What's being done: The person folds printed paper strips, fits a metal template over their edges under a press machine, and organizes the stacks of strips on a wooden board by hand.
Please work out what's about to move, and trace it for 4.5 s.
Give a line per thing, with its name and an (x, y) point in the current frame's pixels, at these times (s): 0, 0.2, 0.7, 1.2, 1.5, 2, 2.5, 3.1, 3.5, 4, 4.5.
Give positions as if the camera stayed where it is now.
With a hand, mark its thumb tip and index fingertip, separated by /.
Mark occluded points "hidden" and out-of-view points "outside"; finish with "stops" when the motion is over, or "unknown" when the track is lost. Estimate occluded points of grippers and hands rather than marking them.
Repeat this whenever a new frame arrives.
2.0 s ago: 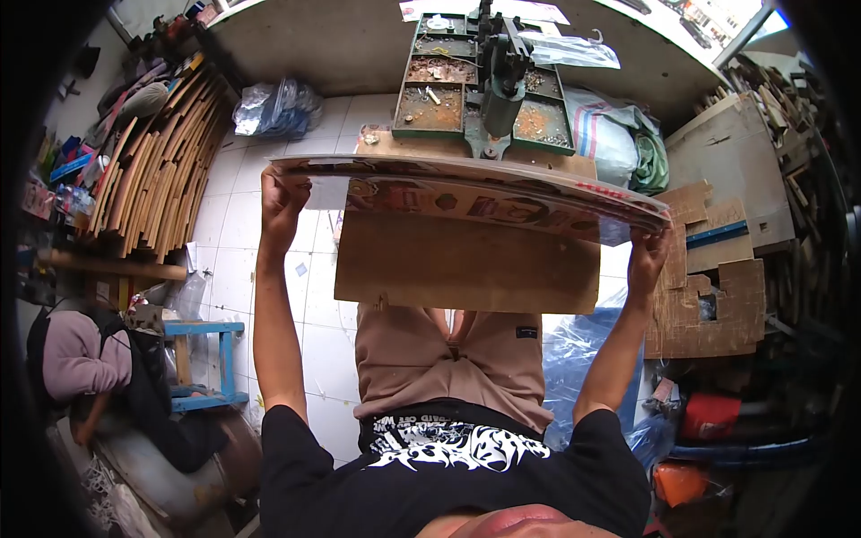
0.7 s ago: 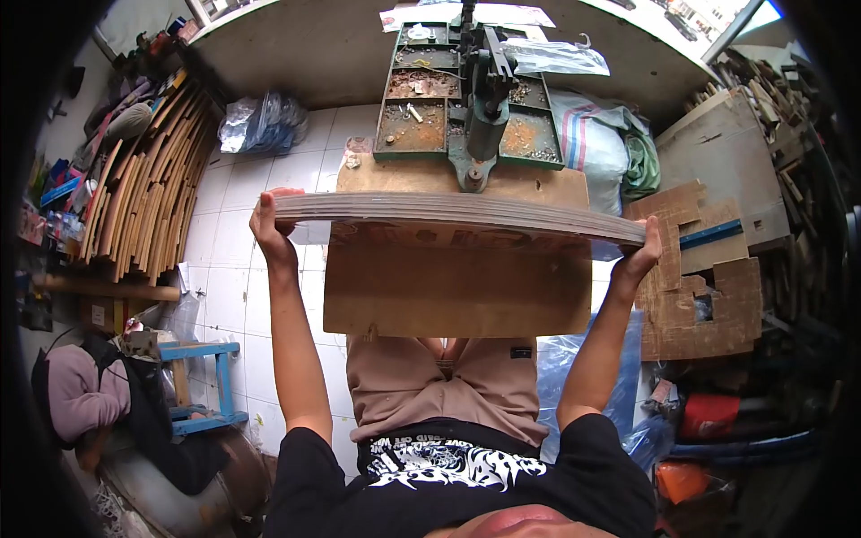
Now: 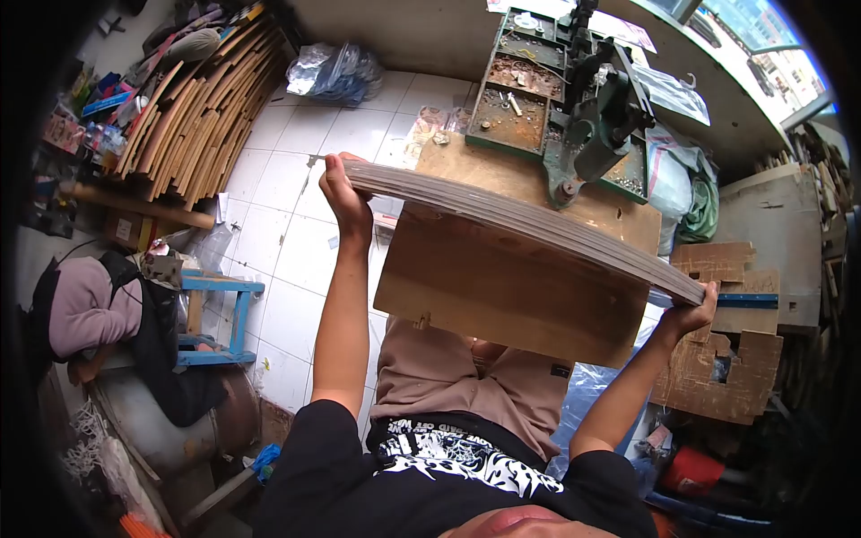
stack of printed paper strips: (527, 226) (527, 225) (529, 227) (532, 229) (540, 237) (534, 235) (525, 235) (506, 224) (513, 228) (513, 236) (505, 234)
left hand: (321, 156)/(361, 172) (327, 162)/(362, 175) (345, 156)/(361, 167) (341, 160)/(355, 163) stops
right hand: (717, 285)/(704, 287) (715, 289)/(701, 285) (716, 287)/(704, 283) (713, 290)/(704, 286) (722, 311)/(698, 292) (752, 301)/(752, 289) (482, 80)/(481, 79) (503, 93)/(509, 87) (502, 85)/(509, 81) (365, 148)/(364, 140) (361, 161)/(358, 156)

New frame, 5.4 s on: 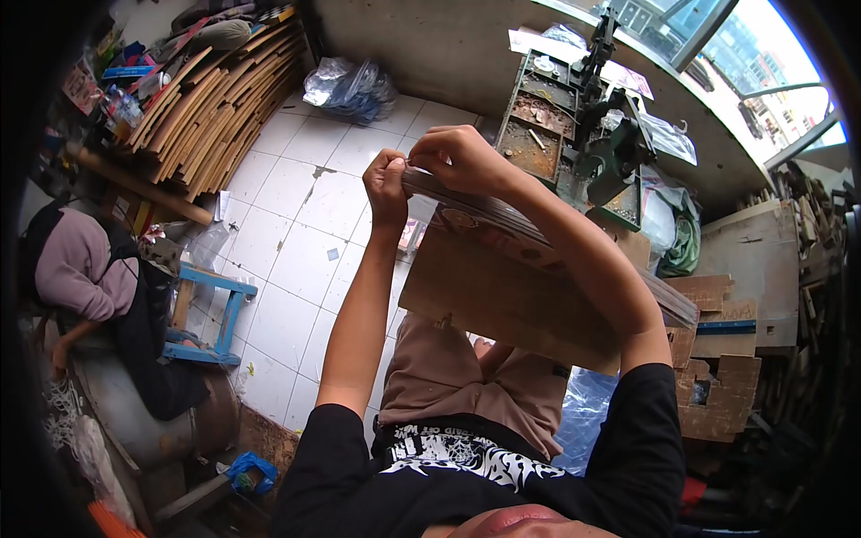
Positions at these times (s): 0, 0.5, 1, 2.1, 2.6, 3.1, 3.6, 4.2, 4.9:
stack of printed paper strips: (538, 242) (538, 240) (533, 243) (535, 242) (532, 242) (533, 241) (532, 241) (530, 251) (522, 258)
right hand: (416, 162)/(413, 159) (416, 162)/(413, 159) (423, 161)/(420, 160) (430, 159)/(423, 156) (426, 154)/(420, 152) (425, 153)/(421, 152) (425, 154)/(419, 151) (424, 165)/(429, 159) (425, 180)/(420, 168)

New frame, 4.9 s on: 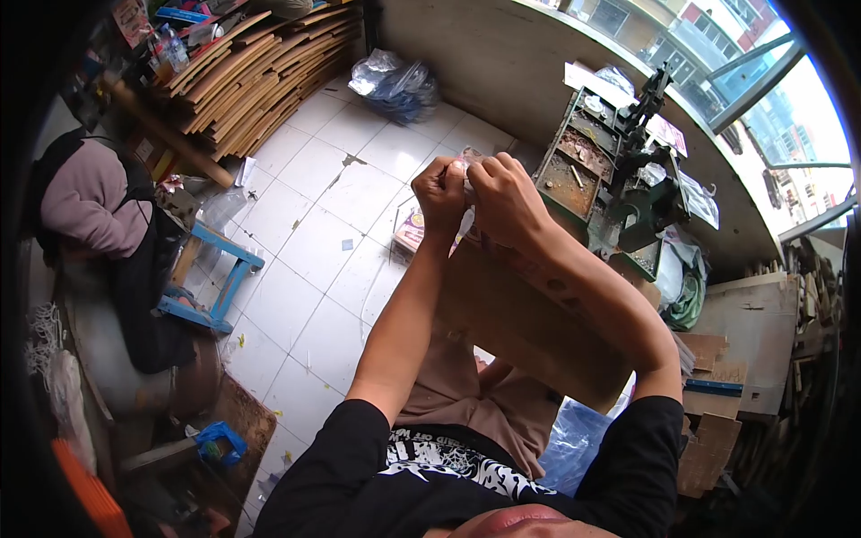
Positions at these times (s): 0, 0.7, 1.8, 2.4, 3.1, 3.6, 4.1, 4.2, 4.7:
stack of printed paper strips: (554, 288) (556, 271) (583, 292) (595, 296) (594, 299) (598, 296) stops
left hand: (454, 164)/(462, 169) (450, 161)/(457, 170) (487, 173)/(479, 170) (487, 163)/(472, 170) (405, 139)/(413, 148) (374, 267)/(372, 298) (361, 289)/(362, 294) (366, 262)/(363, 250) (563, 282)/(588, 243)
right hand: (479, 195)/(477, 182) (560, 216)/(558, 211) (593, 299)/(617, 283) (595, 301)/(620, 286) stops

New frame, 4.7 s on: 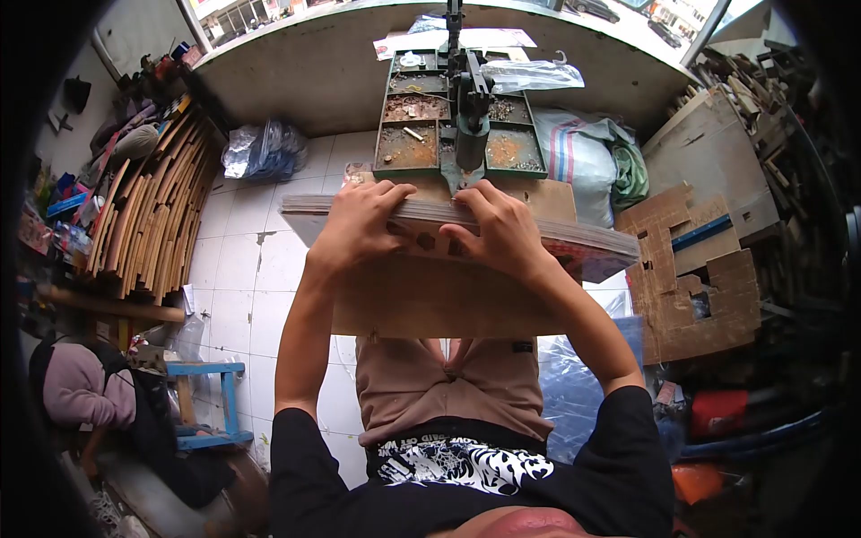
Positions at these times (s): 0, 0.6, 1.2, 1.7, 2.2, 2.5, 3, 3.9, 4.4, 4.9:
stack of printed paper strips: (455, 227) (447, 230) (459, 231) (468, 232) (472, 234) (464, 237) (454, 232) (450, 229) stops
left hand: (411, 240)/(411, 191) (414, 241)/(393, 209) (413, 235)/(402, 201) (415, 236)/(404, 203) (414, 237)/(404, 203) (405, 238)/(399, 215) (412, 231)/(395, 211) (409, 239)/(402, 198) (282, 196)/(290, 183) (270, 197)/(301, 192)
right hand: (448, 231)/(464, 202) (384, 136)/(387, 125) (276, 462)/(271, 444) outside outside (368, 436)/(368, 416) (661, 296)/(672, 290) (640, 232)/(622, 238) (638, 234)/(622, 239) (655, 240)/(624, 233)

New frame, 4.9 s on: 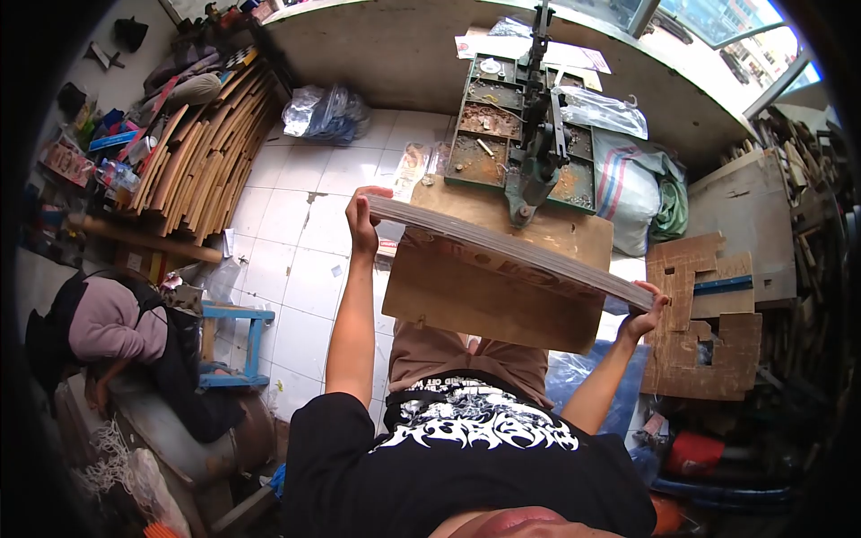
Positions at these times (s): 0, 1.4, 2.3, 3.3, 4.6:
left hand: (357, 195)/(382, 191) (395, 191)/(383, 209) (393, 190)/(384, 210) (395, 190)/(376, 202) (393, 191)/(378, 196)
right hand: (669, 298)/(646, 284) (628, 241)/(624, 260) (621, 245)/(620, 258) (632, 249)/(641, 255) (633, 238)/(643, 241)

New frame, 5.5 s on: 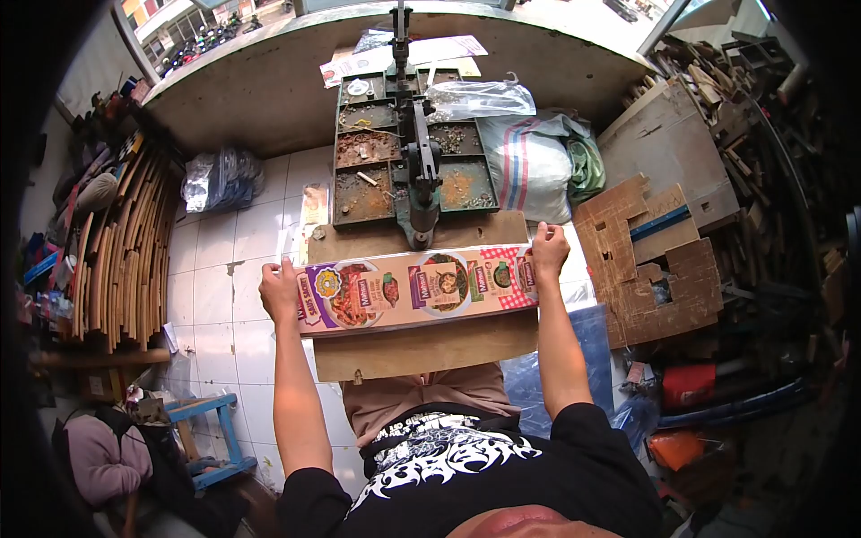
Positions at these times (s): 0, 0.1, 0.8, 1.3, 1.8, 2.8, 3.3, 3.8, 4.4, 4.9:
right hand: (543, 223)/(547, 229) (542, 223)/(546, 230) (541, 223)/(542, 233) (542, 234)/(540, 233) (541, 234)/(538, 232) (537, 231)/(539, 231) (548, 222)/(551, 222) (399, 427)/(403, 429) (380, 438)/(386, 434) (404, 393)/(399, 372)

